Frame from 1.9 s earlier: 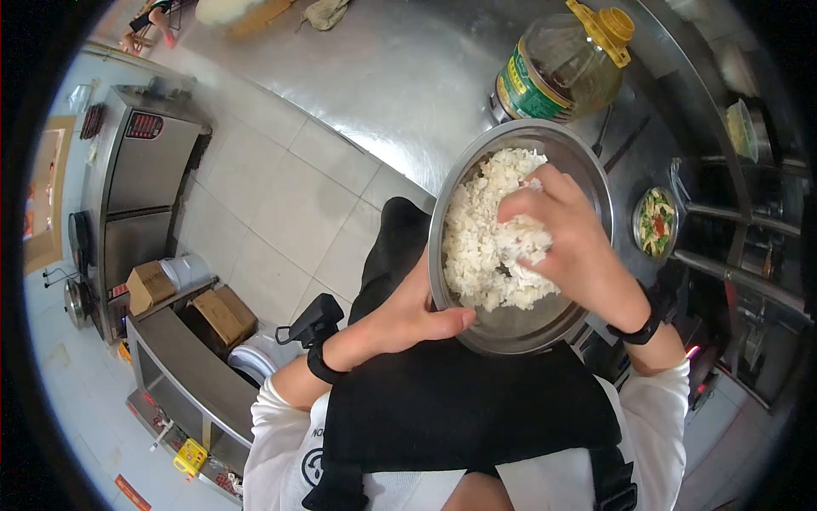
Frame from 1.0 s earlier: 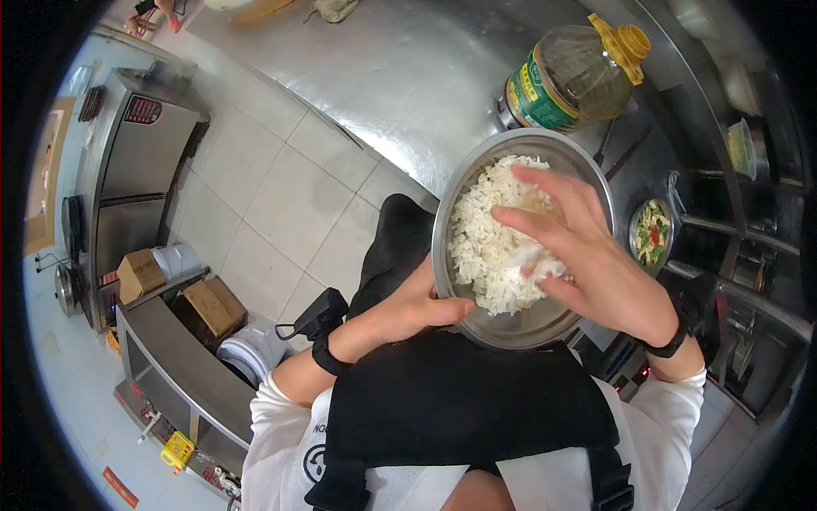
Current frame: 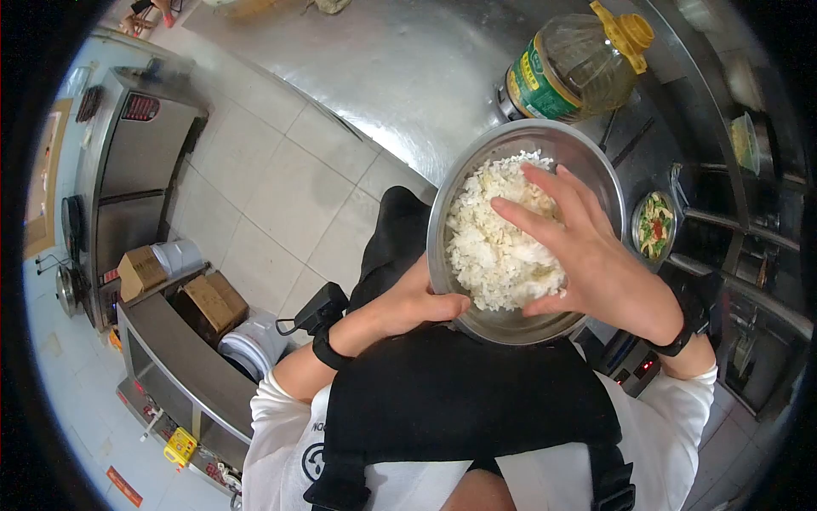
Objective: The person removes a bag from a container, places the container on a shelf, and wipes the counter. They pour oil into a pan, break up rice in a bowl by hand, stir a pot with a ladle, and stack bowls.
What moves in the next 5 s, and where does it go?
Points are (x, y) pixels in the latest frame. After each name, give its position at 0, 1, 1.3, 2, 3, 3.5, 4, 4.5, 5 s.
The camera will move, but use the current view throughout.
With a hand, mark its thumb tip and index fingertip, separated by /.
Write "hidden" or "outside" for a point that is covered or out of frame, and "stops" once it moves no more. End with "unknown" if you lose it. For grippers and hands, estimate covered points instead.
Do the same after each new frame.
steel bowl of white rice: (526, 231) (526, 231) (528, 232) (520, 224) (553, 222) (550, 197) (503, 195) (354, 97) (359, 75)
left hand: (472, 304)/(480, 238) (474, 304)/(476, 238) (473, 297)/(484, 242) (465, 282)/(480, 228) (495, 281)/(506, 217) (491, 265)/(501, 212) (440, 284)/(449, 226) (299, 138)/(319, 119) (316, 89)/(305, 79)
right hand: (548, 272)/(508, 208) (503, 274)/(473, 244) (531, 236)/(509, 215) (560, 258)/(524, 213) (564, 239)/(539, 222) (602, 206)/(566, 151) (599, 306)/(486, 330) (307, 63)/(295, 43) (364, 28)/(361, 31)

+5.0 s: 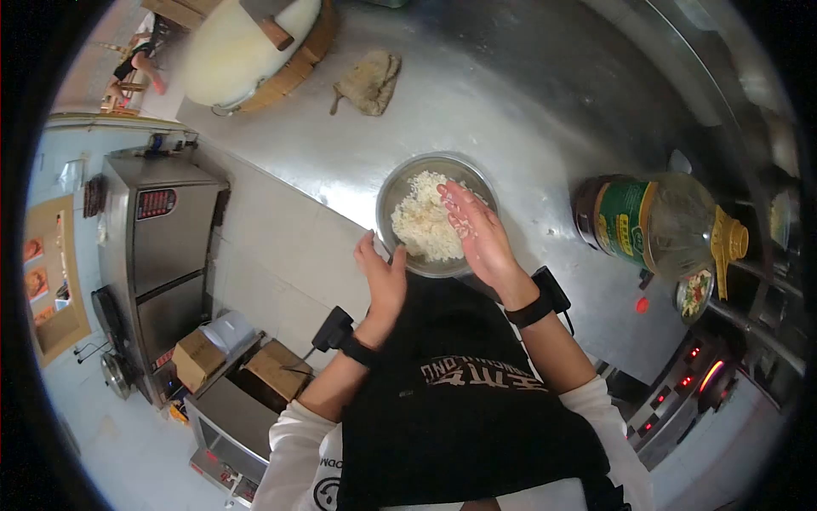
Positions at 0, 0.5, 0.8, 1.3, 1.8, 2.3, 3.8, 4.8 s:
left hand: (401, 250)/(381, 232) (454, 233)/(462, 192) (454, 242)/(467, 201) (468, 235)/(478, 207) (464, 203)/(472, 195) (431, 201)/(435, 189) (477, 247)/(471, 203) (400, 207)/(395, 193)
right hand: (463, 200)/(448, 185) (495, 193)/(439, 191) (490, 195)/(439, 194) (488, 200)/(443, 194) (476, 203)/(453, 191) (444, 230)/(444, 218) (498, 217)/(463, 195) (561, 236)/(565, 233)

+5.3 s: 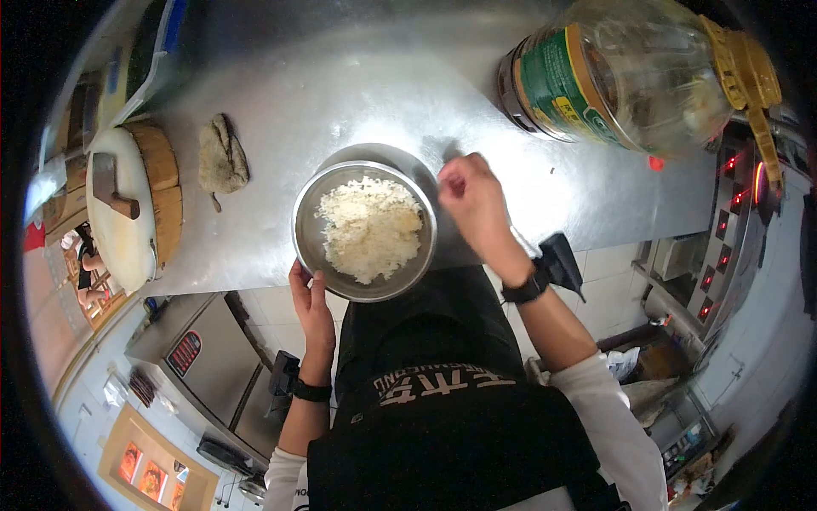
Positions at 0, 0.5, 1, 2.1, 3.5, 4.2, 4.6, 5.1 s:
left hand: (317, 273)/(305, 255) (421, 293)/(413, 233) (350, 265)/(344, 246) (362, 272)/(363, 254) (349, 285)/(347, 266) (352, 308)/(349, 285) stops
right hand: (442, 190)/(442, 181) (407, 218)/(351, 229) (432, 216)/(355, 234) (421, 256)/(344, 258) unknown

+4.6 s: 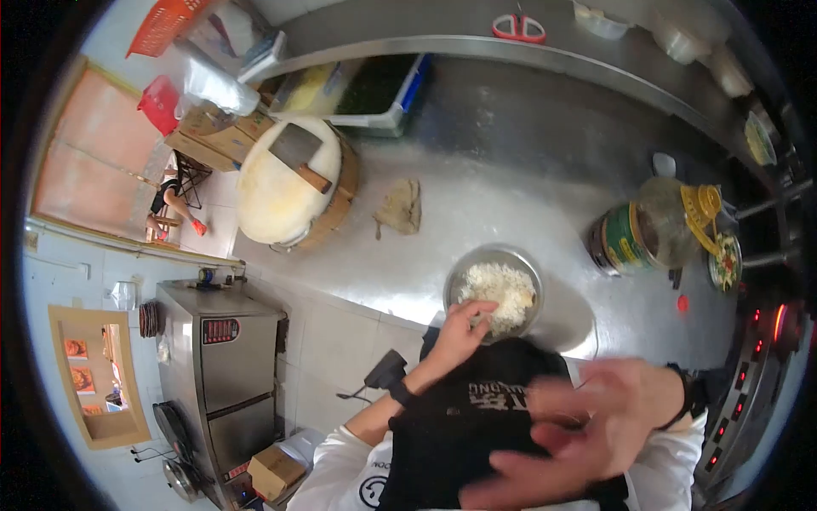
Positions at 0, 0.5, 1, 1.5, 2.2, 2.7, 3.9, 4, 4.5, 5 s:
steel bowl of white rice: (493, 293) (493, 293) (493, 293) (493, 293) (493, 293) (485, 290) (485, 289) (485, 290) (483, 294) (471, 311)
beige cleaning rag: (400, 207) (400, 207) (400, 207) (400, 207) (400, 207) (400, 207) (400, 207) (400, 207) (400, 207) (495, 164)
left hand: (488, 320)/(494, 307) (487, 319)/(493, 307) (490, 318)/(496, 306) (490, 316)/(496, 306) (474, 302)/(477, 294) (434, 303)/(430, 296) (457, 317)/(457, 313) (457, 318)/(456, 312) (467, 333)/(462, 325) (474, 347)/(466, 343)
right hand: (546, 435)/(491, 474) (518, 453)/outside (690, 420)/(634, 209) unknown

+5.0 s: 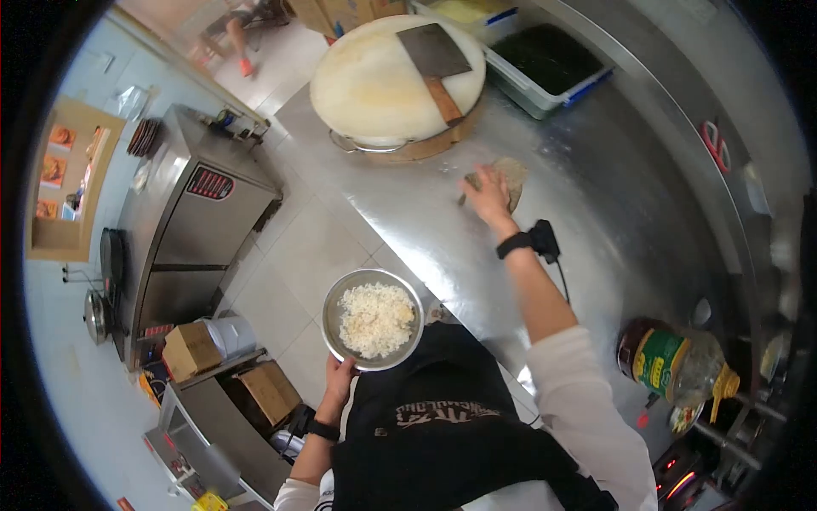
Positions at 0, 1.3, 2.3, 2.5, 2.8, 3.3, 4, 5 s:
steel bowl of white rice: (373, 319) (452, 400) (567, 468) stops
beige cleaning rag: (502, 183) (538, 332) (538, 332) (538, 332) (538, 332) (538, 332) hidden hidden
left hand: (352, 355)/(351, 344) (387, 402)/(402, 370) (514, 491)/(520, 475) outside outside outside outside outside
right hand: (466, 184)/(475, 167) (554, 394)/(552, 374) outside outside outside unknown

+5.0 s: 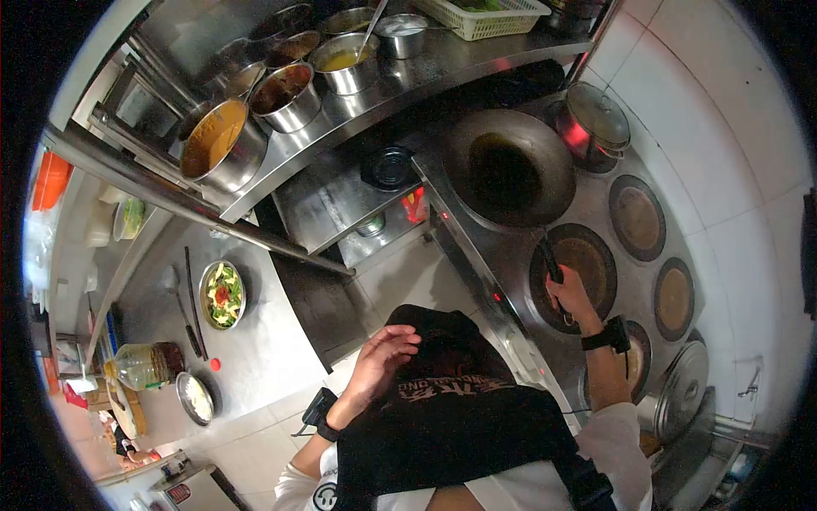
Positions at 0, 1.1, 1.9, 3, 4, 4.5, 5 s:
left hand: (398, 340)/(410, 328) (404, 344)/(413, 331) (407, 337)/(418, 326) (402, 316)/(413, 310) (299, 308)/(302, 303) unknown
right hand: (545, 282)/(548, 278) (548, 285)/(550, 284) (556, 281)/(557, 277) (704, 157)/(703, 155) (608, 101)/(607, 92) unknown

